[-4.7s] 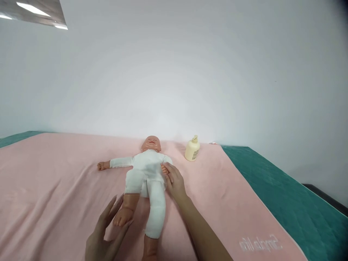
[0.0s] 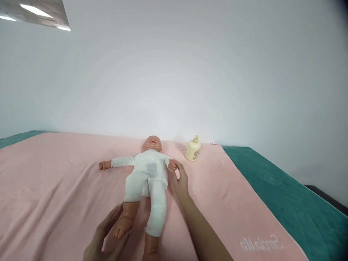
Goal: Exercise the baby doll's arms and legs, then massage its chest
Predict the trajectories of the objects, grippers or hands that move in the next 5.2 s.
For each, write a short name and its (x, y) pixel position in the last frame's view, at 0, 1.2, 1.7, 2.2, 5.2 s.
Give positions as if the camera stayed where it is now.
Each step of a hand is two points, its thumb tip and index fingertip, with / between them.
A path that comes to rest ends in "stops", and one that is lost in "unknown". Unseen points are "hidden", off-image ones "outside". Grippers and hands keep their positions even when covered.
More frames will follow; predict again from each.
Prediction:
right hand: (173, 169)/(173, 160) (189, 163)/(191, 161) (192, 164)/(192, 165) (175, 168)/(176, 160) unknown

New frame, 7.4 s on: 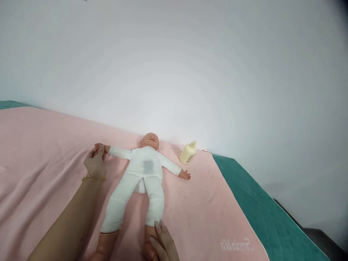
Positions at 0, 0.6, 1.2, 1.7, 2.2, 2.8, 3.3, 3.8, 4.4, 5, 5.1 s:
left hand: (103, 148)/(101, 148) (135, 154)/(134, 147) (130, 150)/(129, 144) (103, 148)/(103, 150) (106, 145)/(104, 143) (140, 157)/(140, 153) (123, 146)/(119, 142) (103, 147)/(104, 149) (134, 152)/(132, 146) (140, 156)/(140, 151) (138, 154)/(138, 148)
right hand: (152, 253)/(152, 238) (161, 204)/(160, 187) (163, 203)/(162, 189) (151, 249)/(152, 231) (152, 244)/(151, 227) (159, 195)/(159, 179) (158, 220)/(156, 203) (143, 256)/(143, 241) (161, 206)/(156, 190) (157, 190)/(156, 174) (158, 194)/(160, 174)

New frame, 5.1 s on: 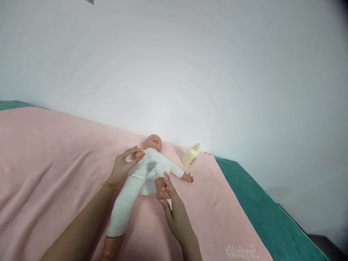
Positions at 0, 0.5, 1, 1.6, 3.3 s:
left hand: (142, 157)/(141, 151) (117, 145)/(112, 142) (105, 151)/(105, 149) (142, 157)/(141, 151) unknown
right hand: (163, 198)/(165, 177) (153, 247)/(154, 224) (146, 256)/(144, 242) (160, 208)/(157, 188) (151, 251)/(151, 236)

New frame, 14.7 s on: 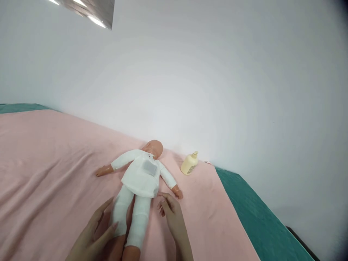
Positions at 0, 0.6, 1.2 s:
left hand: (119, 227)/(123, 199) (143, 183)/(141, 190) (142, 184)/(139, 190)
right hand: (162, 196)/(156, 196) (154, 186)/(145, 189) (149, 184)/(142, 188)

